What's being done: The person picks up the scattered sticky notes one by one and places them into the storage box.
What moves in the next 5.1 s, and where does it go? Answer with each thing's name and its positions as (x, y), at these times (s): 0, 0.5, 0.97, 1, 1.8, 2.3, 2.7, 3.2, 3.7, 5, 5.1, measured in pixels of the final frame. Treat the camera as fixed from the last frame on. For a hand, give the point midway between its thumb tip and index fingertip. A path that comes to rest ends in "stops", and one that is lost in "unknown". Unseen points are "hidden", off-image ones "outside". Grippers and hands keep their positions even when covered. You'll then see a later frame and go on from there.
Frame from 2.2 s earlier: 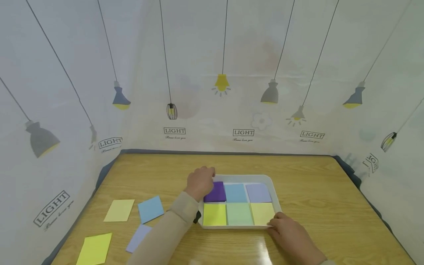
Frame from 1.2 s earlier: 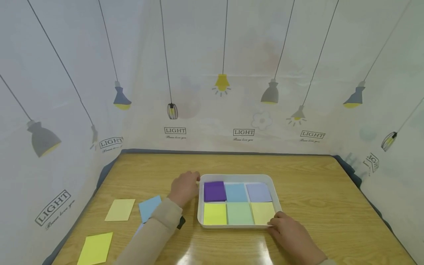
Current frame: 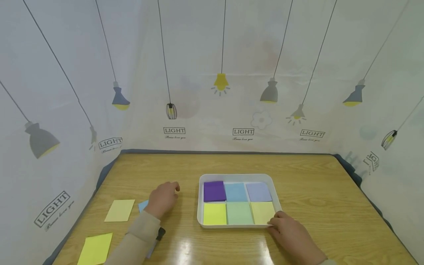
light blue sticky note: (144, 206) (144, 206) (144, 206) (144, 206) (151, 208) (152, 210) (152, 210) (154, 206) (162, 201) (189, 195) (189, 195)
left hand: (181, 190) (171, 192) (163, 195) (163, 195) (157, 200) (157, 198) (157, 198) (161, 191) (168, 186) (191, 179) (192, 178)

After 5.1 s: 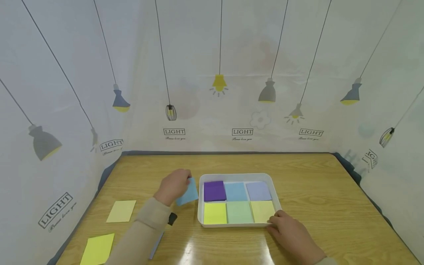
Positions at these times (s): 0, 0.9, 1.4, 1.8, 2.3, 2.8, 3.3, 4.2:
light blue sticky note: (186, 192) (194, 187) (204, 187) (212, 188) (225, 188) (233, 188) (236, 190) (237, 191)
left hand: (192, 178) (199, 174) (208, 173) (216, 174) (229, 175) (237, 176) stops

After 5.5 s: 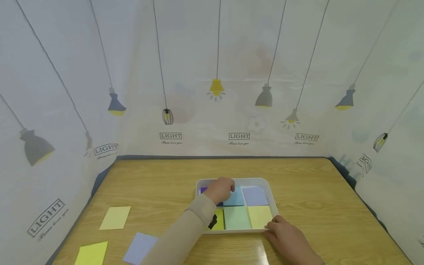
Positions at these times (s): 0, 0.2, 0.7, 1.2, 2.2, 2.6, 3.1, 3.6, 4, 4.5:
left hand: (230, 189) (227, 188) (221, 186) (220, 186) (212, 187) (209, 190) (203, 194) (190, 195) (176, 198) unknown

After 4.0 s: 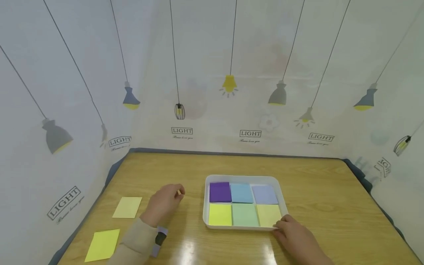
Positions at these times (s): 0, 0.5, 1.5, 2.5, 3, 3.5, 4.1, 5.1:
lavender sticky note: (157, 241) (157, 241) (150, 241) (152, 240) (161, 233) (168, 227) (176, 215) (197, 204)

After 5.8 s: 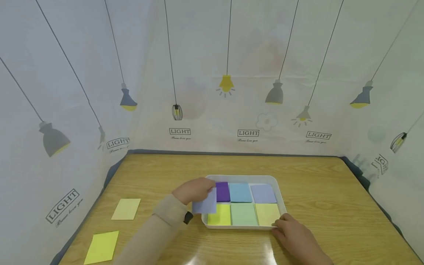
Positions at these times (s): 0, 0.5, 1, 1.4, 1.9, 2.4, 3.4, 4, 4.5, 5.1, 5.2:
lavender sticky note: (205, 201) (215, 198) (225, 196) (235, 195) (242, 197) (248, 195) (261, 191) (264, 191) stops
left hand: (212, 188) (223, 183) (230, 184) (238, 184) (243, 186) (245, 185) (255, 181) (258, 181) (258, 183) stops

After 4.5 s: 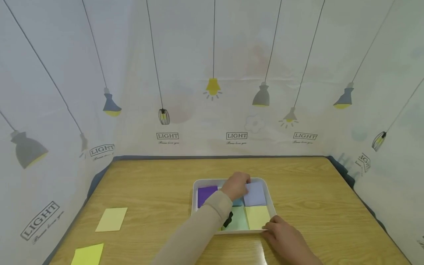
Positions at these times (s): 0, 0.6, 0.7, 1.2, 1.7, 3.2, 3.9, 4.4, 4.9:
left hand: (247, 185) (245, 188) (246, 187) (246, 187) (244, 186) (234, 181) (225, 183) (216, 184) (207, 185)

